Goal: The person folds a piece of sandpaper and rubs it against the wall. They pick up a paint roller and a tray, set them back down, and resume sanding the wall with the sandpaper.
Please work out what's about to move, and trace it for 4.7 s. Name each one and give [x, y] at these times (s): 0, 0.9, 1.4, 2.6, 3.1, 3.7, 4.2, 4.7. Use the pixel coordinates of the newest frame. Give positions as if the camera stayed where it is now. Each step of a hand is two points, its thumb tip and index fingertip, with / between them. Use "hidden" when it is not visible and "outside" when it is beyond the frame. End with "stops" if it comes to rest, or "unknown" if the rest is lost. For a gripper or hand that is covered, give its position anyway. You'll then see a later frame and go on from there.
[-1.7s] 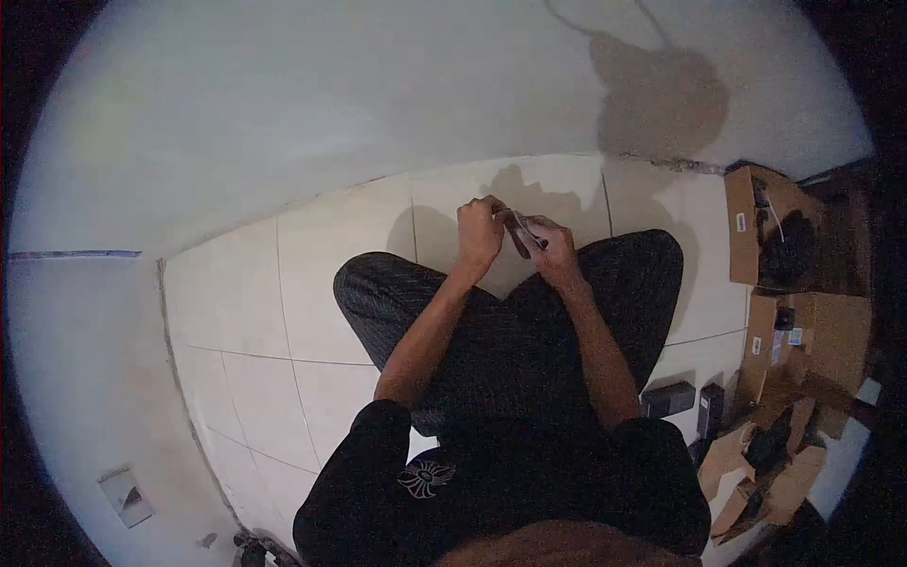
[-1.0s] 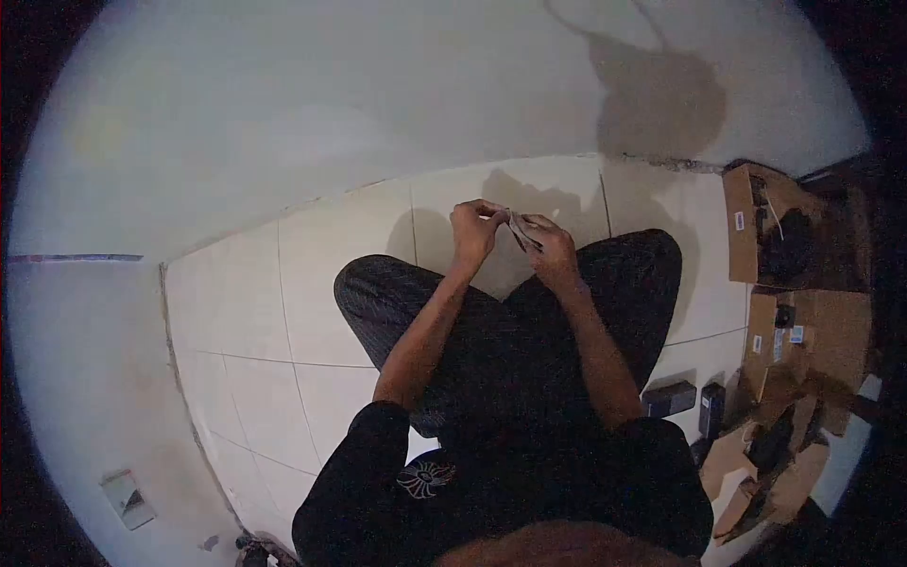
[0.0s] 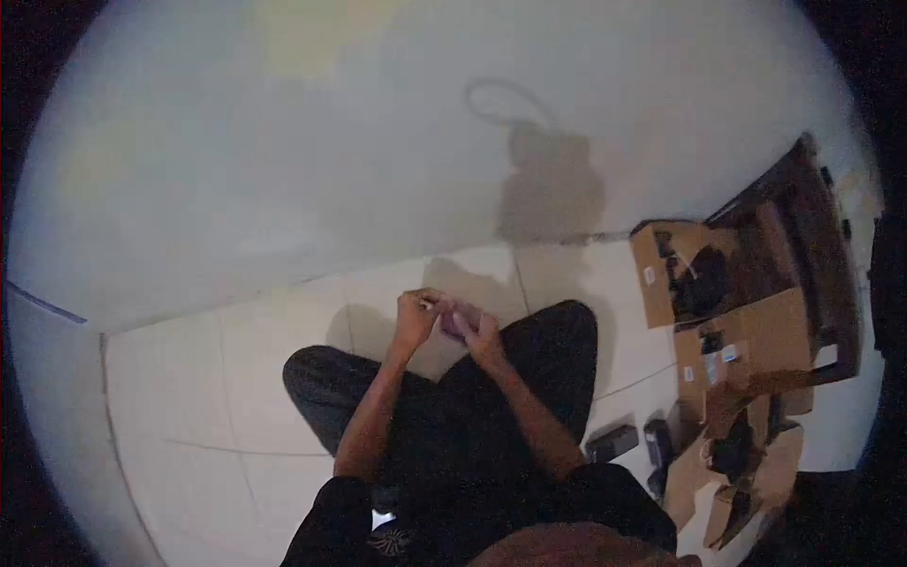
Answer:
maroon sandpaper with printed white backing: [455, 319] outside outside outside [477, 23] outside [399, 41] outside
left hand: [445, 299]/[443, 297] [429, 285]/[429, 286] [432, 286]/[431, 287] [441, 294]/[438, 286] [439, 294]/[437, 287] [439, 298]/[436, 290] [437, 303]/[434, 295] [444, 304]/[439, 295]
right hand: [456, 313]/[453, 308] outside [497, 17]/outside outside [489, 45]/[444, 23] outside [432, 58]/[382, 55] outside

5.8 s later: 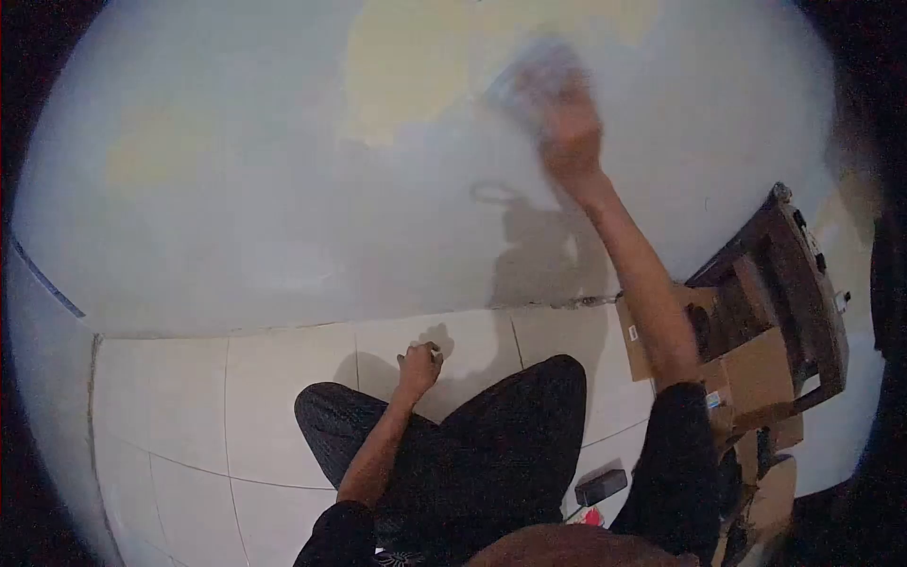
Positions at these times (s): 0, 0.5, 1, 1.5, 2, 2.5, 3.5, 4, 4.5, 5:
maroon sandpaper with printed white backing: [539, 79] [514, 117] [646, 71] [476, 146] [471, 113] [551, 71] [556, 72] [448, 135] [438, 116] [522, 49]
right hand: [537, 104]/[513, 75] [516, 137]/[504, 110] [612, 73]/[630, 51] [488, 157]/[463, 141] [492, 130]/[467, 104] [504, 117]/[475, 94] [482, 127]/[469, 95] [468, 142]/[440, 122] [451, 146]/[425, 125] [476, 108]/[455, 82]

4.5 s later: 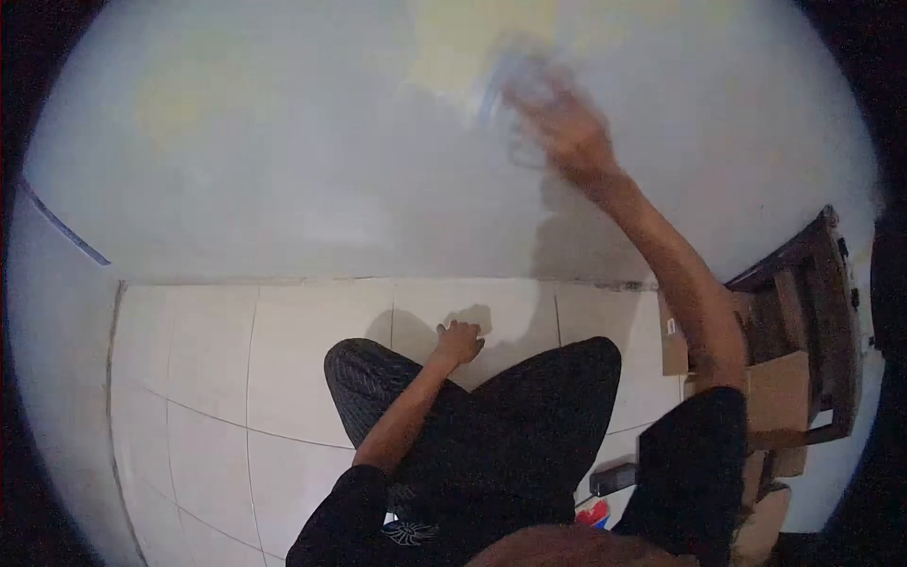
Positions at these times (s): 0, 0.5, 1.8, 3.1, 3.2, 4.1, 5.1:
maroon sandpaper with printed white backing: [522, 82] [620, 28] [635, 58] [618, 39] [496, 150] [610, 32] [515, 119]
right hand: [532, 116]/[507, 90] [564, 80]/[546, 49] [604, 75]/[619, 44] [565, 78]/[550, 47] [540, 125]/[517, 99] [557, 79]/[540, 47] [554, 127]/[540, 101]

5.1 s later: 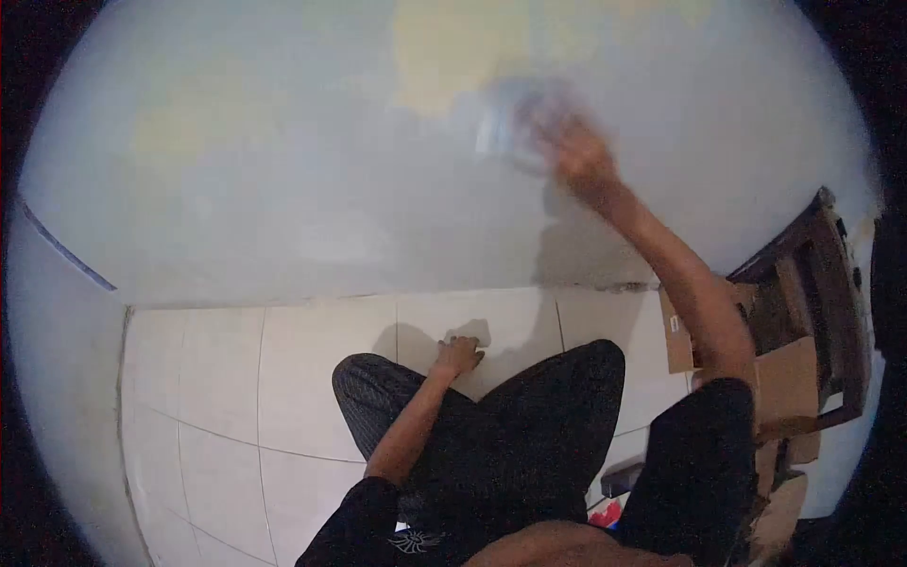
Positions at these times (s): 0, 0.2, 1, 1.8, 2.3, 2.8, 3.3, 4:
maroon sandpaper with printed white backing: [519, 119] [629, 39] [469, 197] [509, 311] [505, 327] [502, 329] [504, 327] [508, 337]
left hand: [483, 350]/[476, 337] [483, 349]/[477, 336] [481, 347]/[474, 333] [480, 317]/[483, 311] [489, 322]/[484, 310] [488, 323]/[483, 313] [488, 324]/[483, 314] [505, 352]/[508, 315]
right hand: [558, 126]/[543, 100] [568, 91]/[567, 59] [513, 198]/[501, 184] [528, 308]/[516, 302] [555, 300]/[510, 307] [530, 308]/[506, 311] [526, 310]/[506, 312] [518, 314]/[507, 314]

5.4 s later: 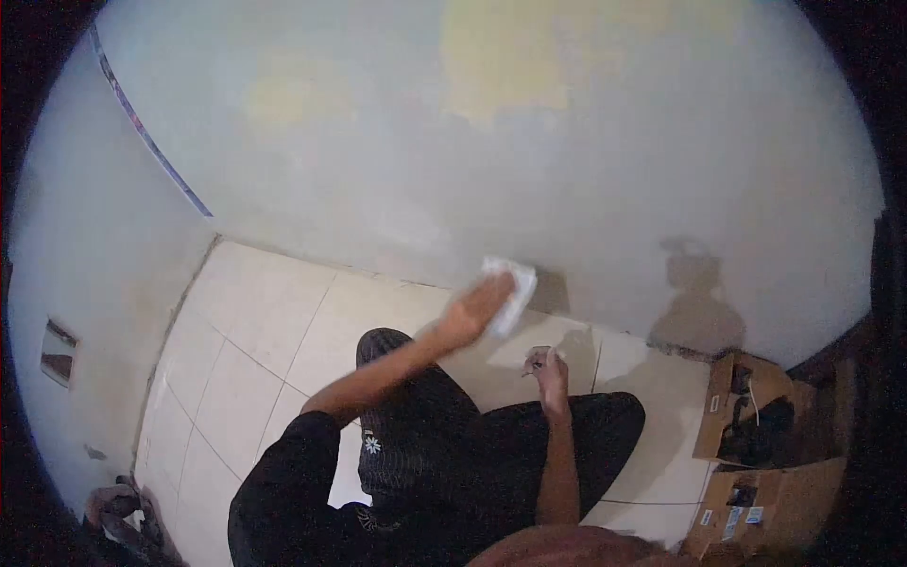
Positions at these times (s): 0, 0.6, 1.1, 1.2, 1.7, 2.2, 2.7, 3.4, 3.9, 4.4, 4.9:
maroon sandpaper with printed white backing: [507, 293] [457, 68] [498, 82] [531, 116] [508, 118] [537, 140] [548, 160] [526, 136] [535, 141] [515, 123] [476, 123]
left hand: [492, 305]/[512, 280] [520, 134]/[540, 100] [518, 123]/[539, 90] [519, 123]/[538, 91] [521, 145]/[537, 115] [533, 155]/[542, 116] [528, 163]/[546, 132] [522, 152]/[539, 119] [512, 139]/[529, 112] [524, 148]/[541, 111] [500, 159]/[508, 126]
right hand: [544, 349]/[530, 353] [529, 351]/[526, 350] [523, 360]/[528, 356] [520, 360]/[526, 355] [520, 359]/[525, 355] [519, 363]/[526, 359] [520, 365]/[525, 361] [516, 368]/[521, 363] stops

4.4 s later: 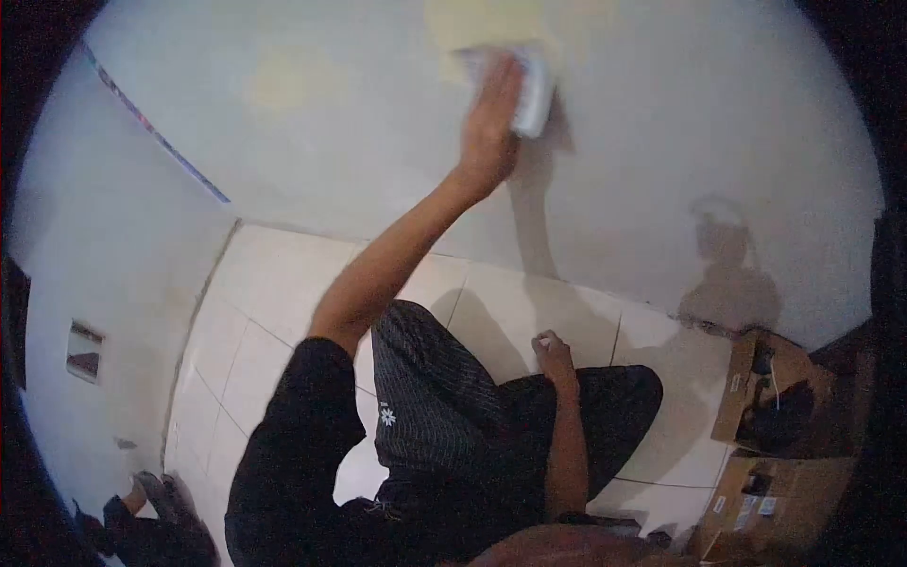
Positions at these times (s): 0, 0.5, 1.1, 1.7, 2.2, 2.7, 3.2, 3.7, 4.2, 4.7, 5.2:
maroon sandpaper with printed white backing: [509, 85] [470, 89] [526, 115] [470, 74] [454, 61] [457, 61] [504, 86] [541, 129] [546, 122] [561, 103] [494, 54]
left hand: [521, 110]/[533, 71] [499, 123]/[502, 89] [522, 131]/[536, 103] [520, 124]/[536, 87] [492, 98]/[495, 60] [497, 100]/[505, 64] [516, 111]/[534, 82] [507, 115]/[518, 79] [516, 119]/[536, 85] [543, 112]/[553, 70] [532, 92]/[534, 53]

